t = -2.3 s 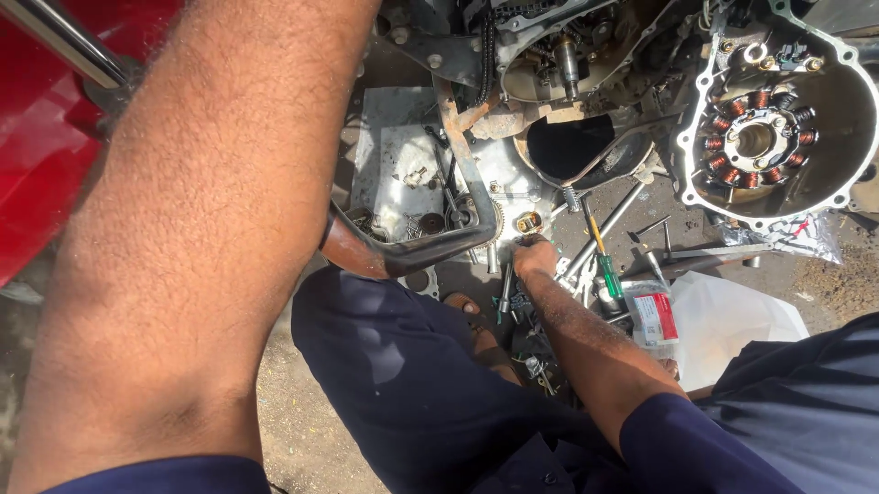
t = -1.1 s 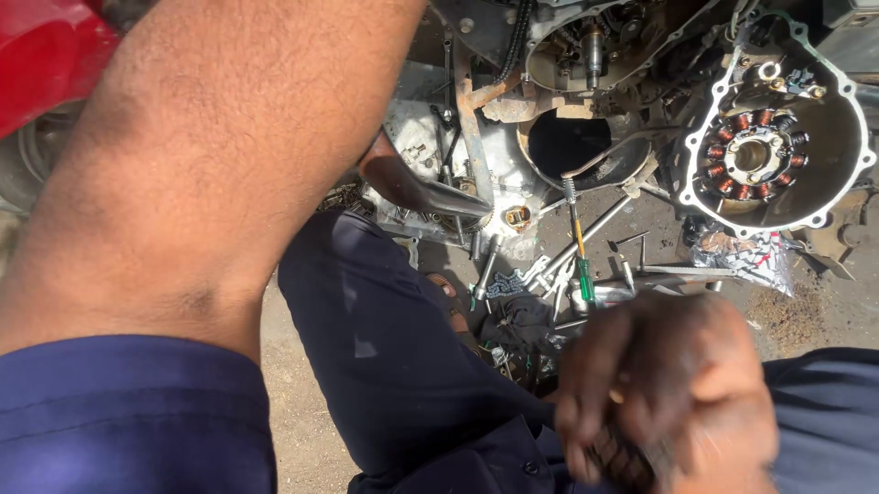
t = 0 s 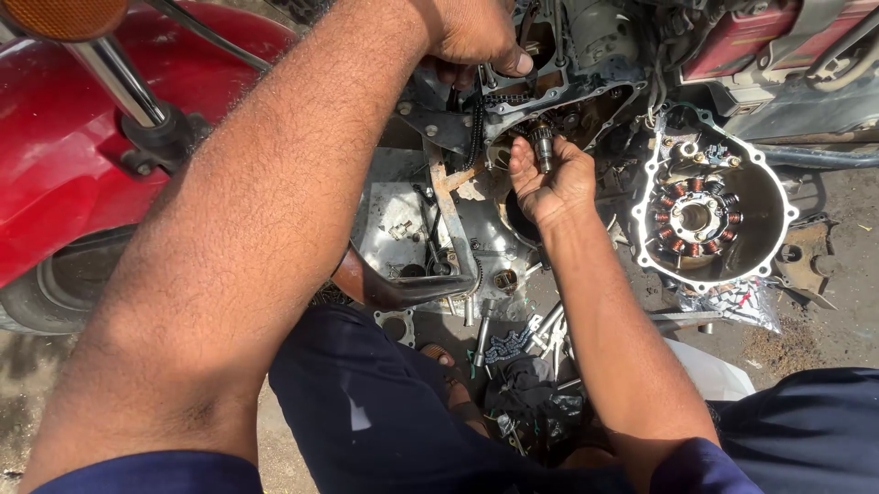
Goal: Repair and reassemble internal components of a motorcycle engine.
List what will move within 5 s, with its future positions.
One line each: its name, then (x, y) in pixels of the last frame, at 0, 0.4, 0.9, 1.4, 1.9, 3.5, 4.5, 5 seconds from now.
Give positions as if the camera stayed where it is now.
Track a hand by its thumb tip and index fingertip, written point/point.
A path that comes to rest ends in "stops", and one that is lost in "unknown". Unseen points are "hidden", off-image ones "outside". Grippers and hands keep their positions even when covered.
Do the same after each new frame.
small metal sprocket: (540, 132) hidden hidden hidden hidden hidden (520, 115) (520, 115)
dark rag: (522, 386) (522, 386) (516, 356) (500, 365) (498, 356) (504, 341) (470, 371) (458, 362)
flywheel rotor with puller: (453, 276) (453, 276) (453, 276) (453, 276) (453, 276) (453, 276) (453, 276) (449, 246)
right hand: (558, 136)/(539, 139) (567, 143)/(512, 167) (513, 374)/(524, 360) (496, 372)/(507, 369) (520, 358)/(515, 357) (506, 358)/(514, 343) (544, 374)/(543, 362) (513, 412)/(509, 363)

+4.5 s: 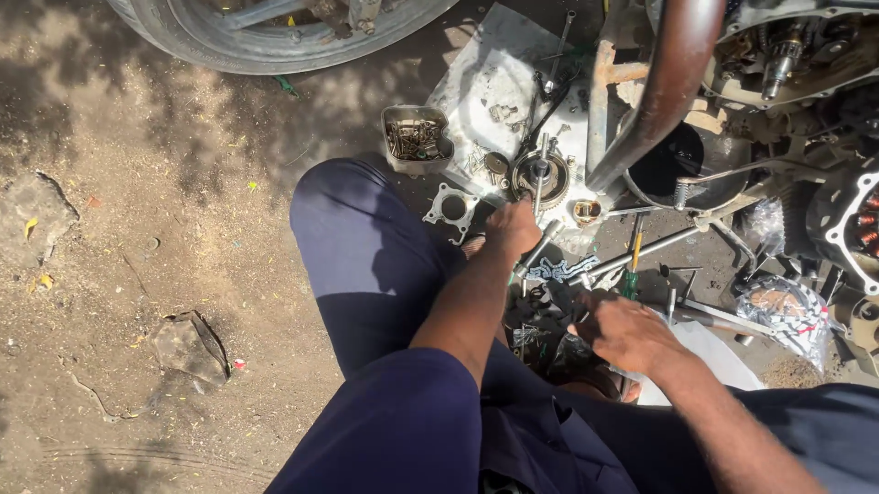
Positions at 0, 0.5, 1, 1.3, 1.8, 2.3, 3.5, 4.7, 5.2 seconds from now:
dark rag: (552, 305) (551, 290) (553, 294) (583, 311) (609, 346) (603, 342) (577, 322) (592, 322) (603, 318)
flywheel rotor with puller: (538, 177) (549, 181) (520, 187) (508, 170) (545, 173) (515, 180) (523, 238) (538, 208) (523, 191)
left hand: (529, 229)/(525, 206) (528, 195)/(531, 210) (509, 178)/(510, 185) (500, 168)/(500, 172) (534, 153)/(538, 172) (509, 167)/(514, 169) (517, 224)/(523, 206) (575, 190)/(568, 181) (570, 226)/(570, 204)
right hand: (597, 341)/(598, 330) (559, 360)/(570, 315) (573, 365)/(571, 317) (568, 364)/(574, 320) (570, 391)/(573, 336) (564, 370)/(567, 326) (535, 356)/(529, 326) (547, 367)/(546, 340) (545, 375)/(549, 343)

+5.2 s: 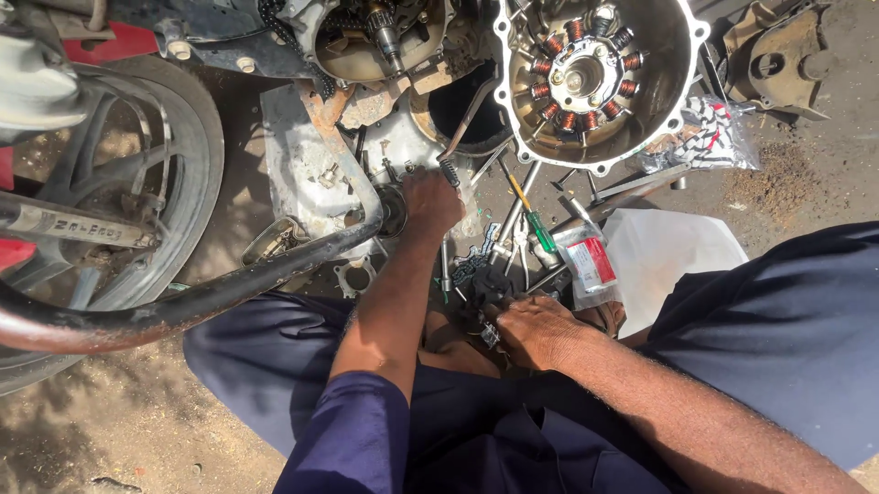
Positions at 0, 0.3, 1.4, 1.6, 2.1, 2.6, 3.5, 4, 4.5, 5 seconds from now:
dark rag: (490, 288) (497, 284) (504, 290) (505, 285) (509, 316) stops
T-handle socket wrench with teal grip: hidden hidden hidden hidden hidden hidden (605, 204) (527, 339) (552, 283) (579, 243)
white plastic bag: (662, 257) (662, 257) (662, 257) (662, 257) (697, 250) (676, 264) (675, 244) stops
left hand: (457, 203)/(444, 186) (455, 208)/(455, 196) (443, 264)/(453, 260) (439, 267)/(449, 260) (452, 262)/(455, 256) (482, 256)/(487, 253) (506, 262)/(512, 259) (542, 332)/(544, 315) (374, 112)/(385, 120) (444, 102)/(456, 109)
right hand: (510, 357)/(500, 323) (499, 351)/(490, 311) (526, 313)/(520, 303) (512, 305)/(526, 292) (606, 217)/(623, 218) (621, 224)/(628, 223) (573, 238)/(583, 236) (530, 317)/(529, 311) (665, 384)/(604, 305) (630, 313)/(625, 273)

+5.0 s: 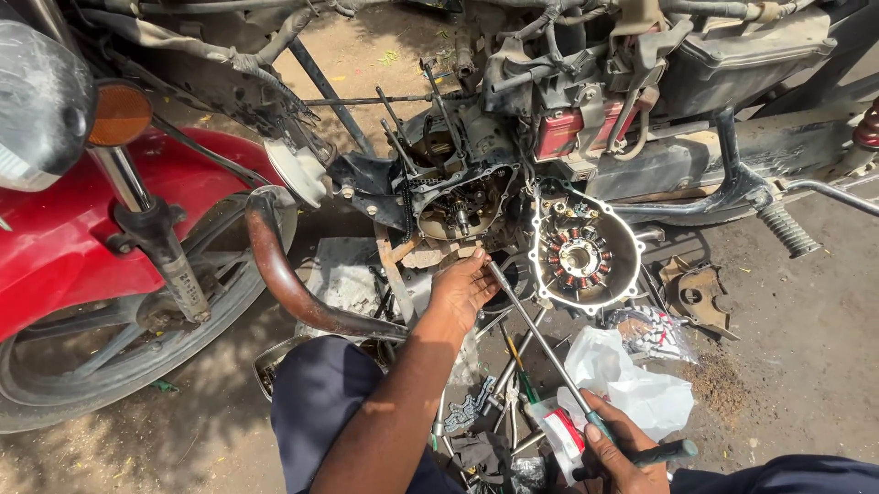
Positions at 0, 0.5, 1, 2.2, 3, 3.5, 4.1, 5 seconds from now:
T-handle socket wrench with teal grip: (556, 364) (536, 349) (513, 306) (509, 297) (506, 290) (495, 286) stops
left hand: (481, 249)/(486, 256) (481, 244)/(486, 255) (486, 230)/(483, 218) (535, 329)/(527, 329) (528, 306)/(525, 305) (520, 298)/(519, 298) (510, 280)/(513, 283) (497, 280)/(497, 267)
right hand: (590, 428)/(586, 399) (558, 413)/(560, 373) (511, 363)/(524, 329) (520, 419)/(567, 374) (480, 449)/(500, 382) (526, 425)/(554, 357) (542, 433)/(520, 428) (506, 344)/(508, 326)

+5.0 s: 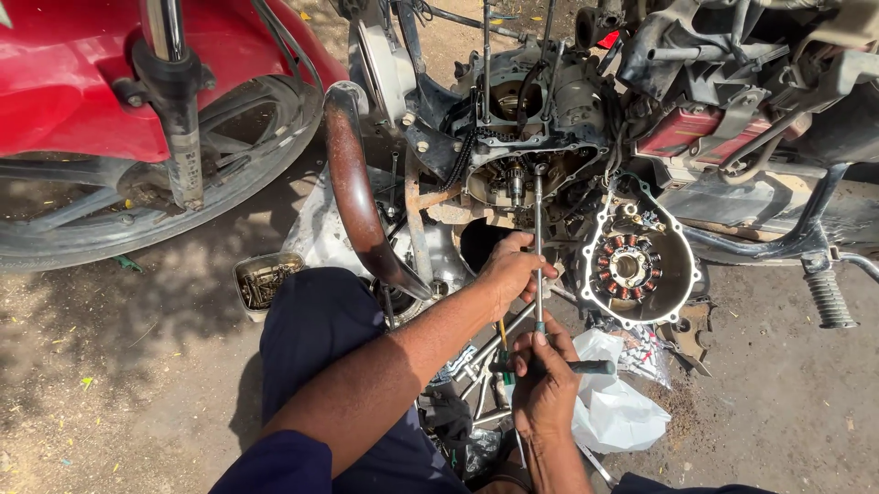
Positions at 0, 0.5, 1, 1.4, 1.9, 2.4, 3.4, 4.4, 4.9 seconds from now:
T-handle socket wrench with teal grip: (538, 272) (524, 283) (518, 280) (518, 267) (511, 270) (508, 271) (510, 276) (506, 265) (511, 272)
left hand: (541, 262)/(540, 248) (516, 256)/(514, 239) (539, 308)/(537, 308) (535, 284)/(531, 285) (523, 278)/(523, 273) (519, 272)/(518, 268) (505, 255)/(510, 246) (555, 335)/(555, 293) (622, 342)/(603, 328)
right hand: (540, 332)/(540, 312) (523, 344)/(532, 314) (562, 326)/(535, 330) (600, 369)/(587, 397) (614, 396)/(598, 416) (562, 402)/(563, 401) (500, 339)/(514, 308) (483, 339)/(492, 315) (505, 333)/(510, 311)

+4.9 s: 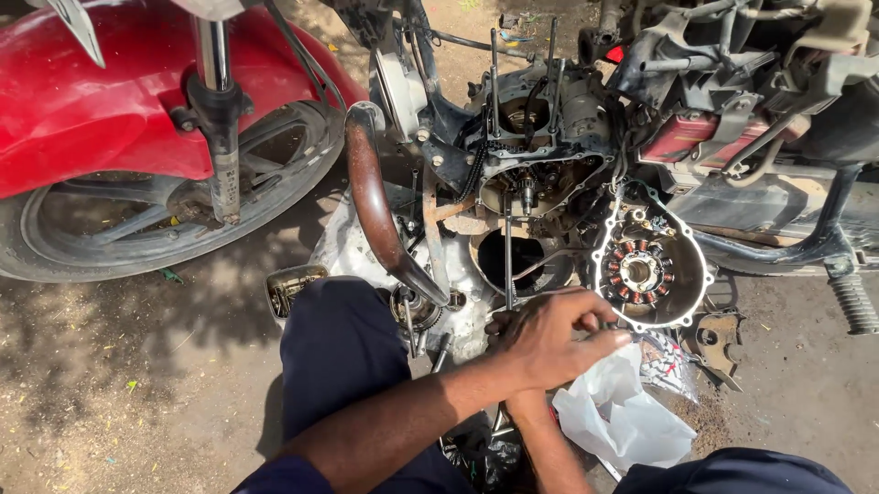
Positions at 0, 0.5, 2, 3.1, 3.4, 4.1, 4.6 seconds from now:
T-handle socket wrench with teal grip: (508, 274) (545, 266) (557, 270) (567, 269) (563, 267) (518, 291) (514, 280)
left hand: (614, 334)/(597, 322) (552, 282)/(545, 260) (560, 281)/(553, 248) (546, 257)/(562, 246) (543, 250)/(561, 243) (514, 263)/(514, 262) (524, 301)/(551, 311)
right hand: (509, 337)/(513, 315) (533, 356)/(554, 305) (541, 338)/(555, 351) (546, 343)/(565, 360) (540, 349)/(567, 360) (506, 359)/(523, 363) (494, 369)/(502, 353)

